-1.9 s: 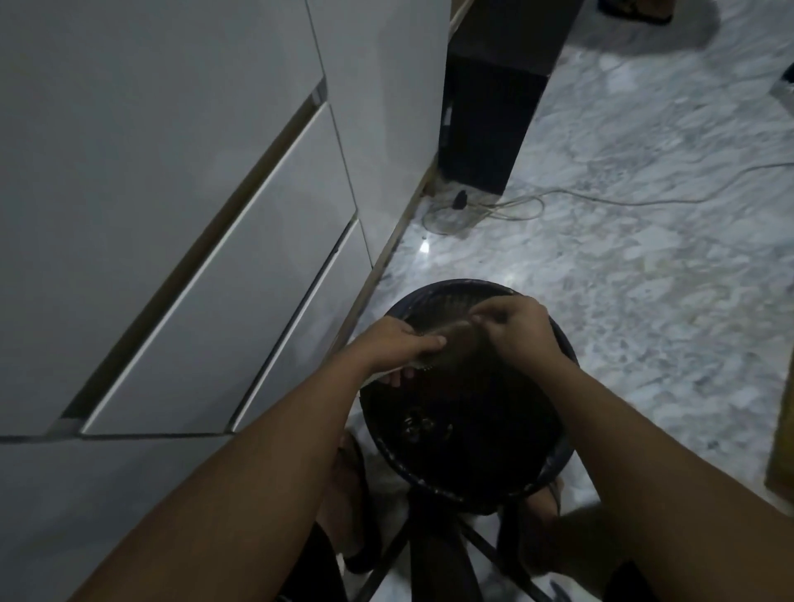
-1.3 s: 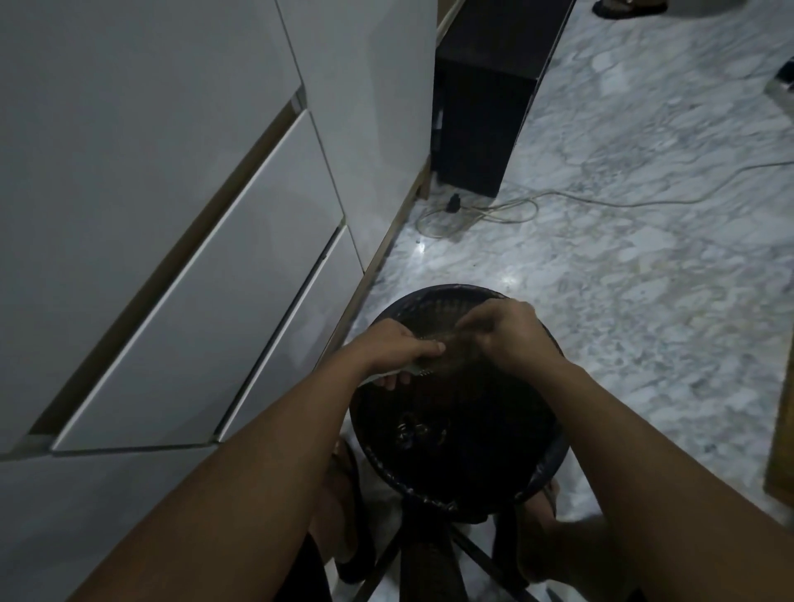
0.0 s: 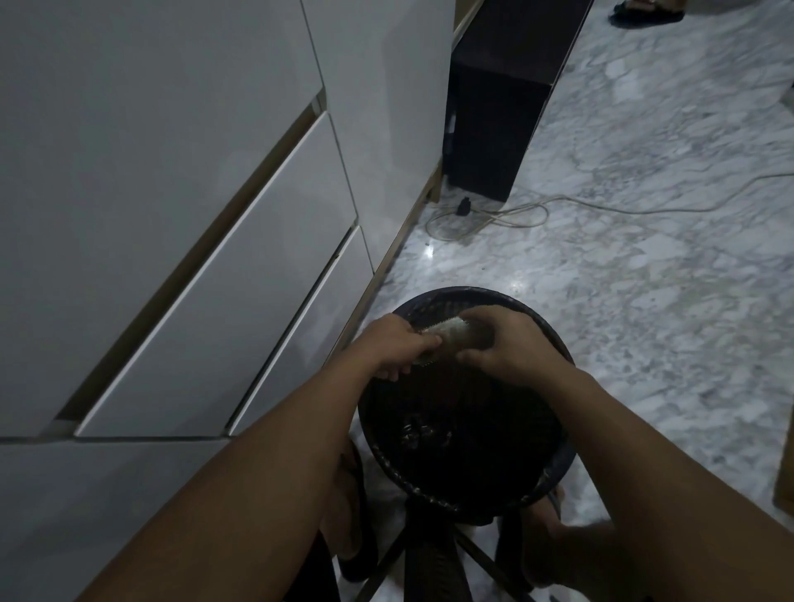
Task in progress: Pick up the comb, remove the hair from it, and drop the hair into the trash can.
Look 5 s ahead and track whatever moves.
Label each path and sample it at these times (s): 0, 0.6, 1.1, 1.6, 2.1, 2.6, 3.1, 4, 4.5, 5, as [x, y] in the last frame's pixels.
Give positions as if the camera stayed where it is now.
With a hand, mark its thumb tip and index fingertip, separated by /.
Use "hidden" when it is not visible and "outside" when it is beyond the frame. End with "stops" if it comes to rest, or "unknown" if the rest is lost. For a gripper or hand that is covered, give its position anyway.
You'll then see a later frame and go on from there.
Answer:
mint green hairbrush: [428, 344] [421, 334] [423, 335] [425, 333] [419, 315] [428, 321] [428, 330] [426, 338] [425, 345] [420, 351]
clump of brown hair: [462, 340] [467, 339] [455, 341] [453, 333] [447, 326] [451, 331] [474, 329] [468, 333] [461, 334] [452, 338]
left hand: [437, 336]/[417, 355] [433, 330]/[415, 350] [433, 328]/[416, 350] [436, 318]/[422, 343] [432, 297]/[420, 318] [443, 307]/[425, 333] [446, 318]/[423, 342] [433, 335]/[423, 351] [433, 337]/[431, 350] [433, 339]/[430, 356]
right hand: [459, 357]/[459, 317] [499, 335]/[480, 329] [467, 339]/[458, 334] [456, 340]/[469, 326] [457, 342]/[464, 340] [459, 328]/[465, 324] [507, 318]/[503, 312] [492, 318]/[481, 303] [491, 314]/[477, 310] [458, 328]/[450, 321]

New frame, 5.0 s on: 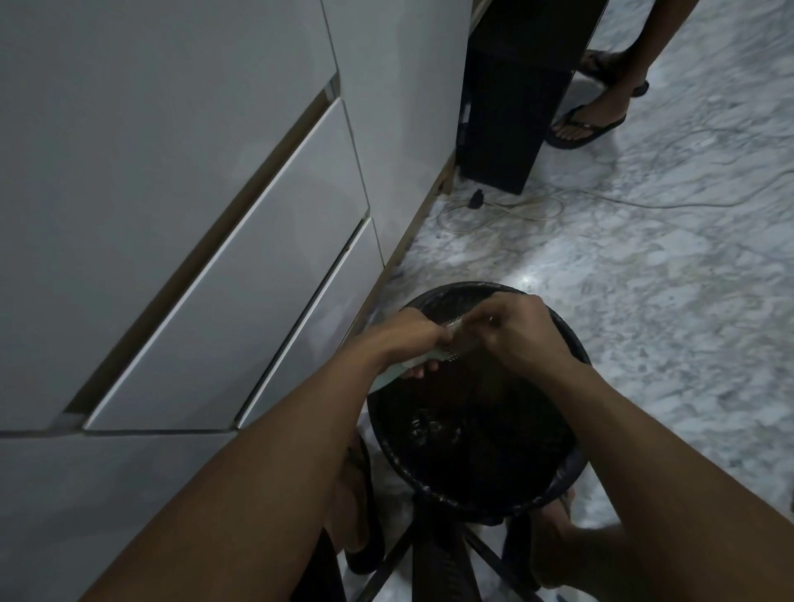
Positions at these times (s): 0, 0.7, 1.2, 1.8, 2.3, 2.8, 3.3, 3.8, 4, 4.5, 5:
mint green hairbrush: [432, 348] [431, 339] [432, 325] [425, 328] [430, 339] [431, 335] [432, 331] [432, 342] [433, 339] [431, 339] [435, 329]
clump of brown hair: [465, 335] [459, 331] [465, 325] [478, 314] [461, 322] [481, 314] [484, 315] [469, 322] [472, 323] [468, 324] [484, 321]
left hand: [446, 336]/[442, 353] [432, 337]/[444, 344] [433, 325]/[438, 334] [423, 315]/[425, 324] [437, 326]/[444, 335] [432, 325]/[438, 333] [436, 320]/[440, 326] [430, 333]/[449, 332] [432, 336]/[445, 337] [436, 327]/[443, 330] [436, 319]/[441, 322]
right hand: [472, 325]/[464, 317] [477, 322]/[465, 312] [468, 351]/[469, 349] [503, 303]/[489, 298] [451, 330]/[448, 305] [494, 300]/[491, 303] [482, 305]/[478, 297] [467, 318]/[453, 292] [476, 313]/[468, 308] [465, 320]/[455, 301] [477, 314]/[488, 310]

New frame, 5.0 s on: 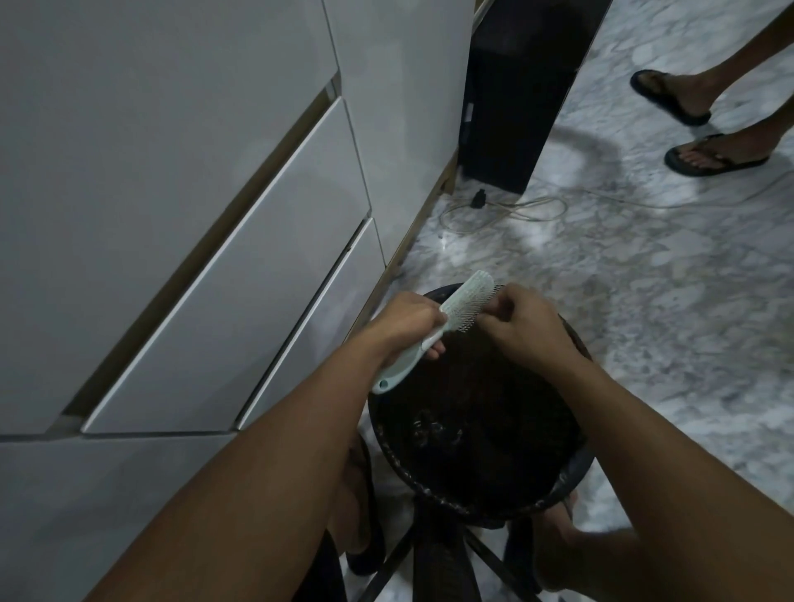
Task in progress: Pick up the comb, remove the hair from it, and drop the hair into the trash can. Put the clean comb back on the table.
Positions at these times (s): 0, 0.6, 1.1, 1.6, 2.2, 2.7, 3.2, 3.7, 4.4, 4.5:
mint green hairbrush: [437, 330] [419, 310] [424, 313] [432, 324] [442, 322] [442, 324] [459, 331] [499, 261] hidden hidden
clump of brown hair: [486, 323] [497, 343] [503, 390] hidden hidden hidden hidden hidden hidden hidden
left hand: [438, 320]/[443, 323] [413, 305]/[418, 296] [421, 298]/[424, 294] [429, 313]/[433, 305] [447, 315]/[451, 312] [443, 327]/[451, 312] [458, 336]/[469, 318] [463, 346]/[457, 313] unknown
right hand: [480, 315]/[490, 312] [518, 334]/[506, 331] [511, 366]/[504, 371] [485, 338]/[471, 320] [496, 282]/[495, 313] [508, 295]/[508, 298] [487, 291]/[509, 281] [536, 185]/[573, 158] unknown

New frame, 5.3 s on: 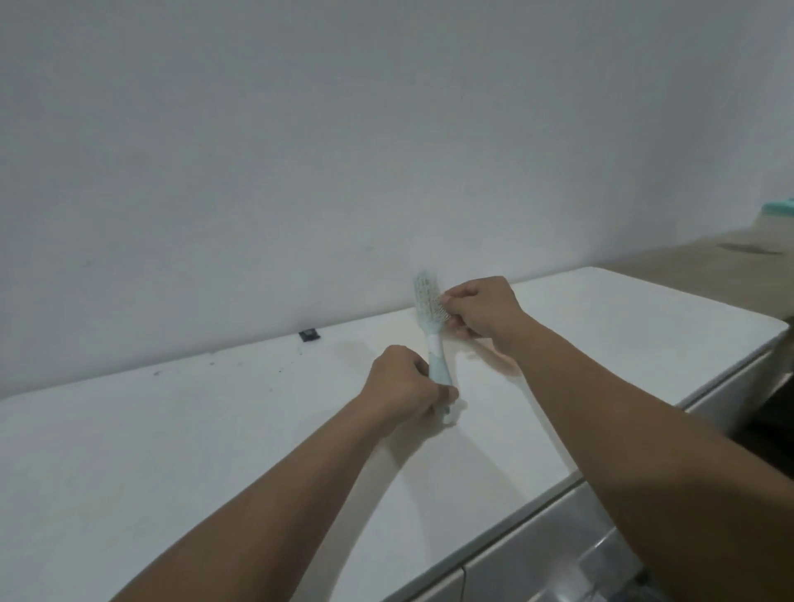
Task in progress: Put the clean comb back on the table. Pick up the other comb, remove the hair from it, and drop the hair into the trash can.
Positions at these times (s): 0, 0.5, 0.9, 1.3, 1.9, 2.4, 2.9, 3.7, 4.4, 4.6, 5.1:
mint green hairbrush: [434, 338] [398, 361] [396, 361] [388, 354] [388, 354] [388, 354] [388, 354] [388, 354] [388, 354] hidden hidden
pink hairbrush: [481, 341] [481, 341] [481, 341] [474, 329] [465, 334] [464, 333] [538, 326] outside outside outside outside
left hand: [458, 394]/[435, 395] [421, 385]/[401, 391] [413, 389]/[396, 384] [416, 348]/[392, 340] [474, 327]/[440, 339] [462, 339]/[451, 347] [521, 350]/[530, 344] outside outside outside outside
right hand: [444, 302]/[442, 306] [405, 336]/[400, 334] [410, 335]/[406, 334] [478, 331]/[477, 333] [485, 318]/[489, 315] [493, 320]/[476, 313] [604, 289]/[615, 277] outside outside outside outside

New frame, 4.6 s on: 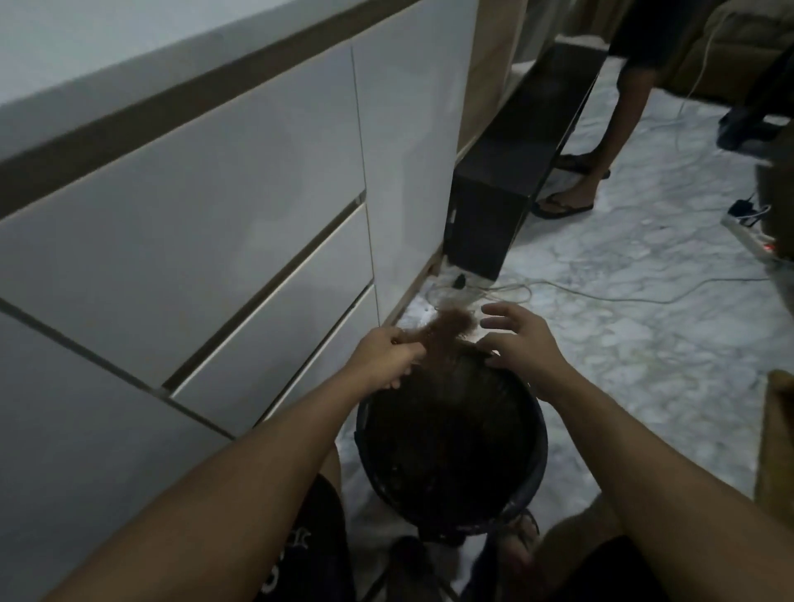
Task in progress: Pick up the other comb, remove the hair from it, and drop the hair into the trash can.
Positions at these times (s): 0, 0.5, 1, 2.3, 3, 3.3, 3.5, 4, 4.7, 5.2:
pink hairbrush: [416, 343] [405, 369] [408, 373] [405, 376] [405, 372] [404, 370] [402, 368] [405, 368] stops
left hand: [422, 352]/[414, 356] [445, 369]/[418, 381] [438, 373]/[414, 382] [423, 382]/[405, 393] [442, 370]/[414, 391] [436, 374]/[419, 380] [430, 368]/[406, 374] [429, 374]/[412, 372] [421, 370]/[410, 375] [424, 374]/[417, 377]
right hand: [480, 342]/[479, 311] [456, 370]/[455, 347] [489, 358]/[478, 352] [487, 355]/[487, 355] [454, 377]/[457, 372] [468, 368]/[478, 370] [501, 356]/[501, 355] [443, 392]/[450, 341] [481, 386]/[477, 358] [469, 378]/[456, 386]

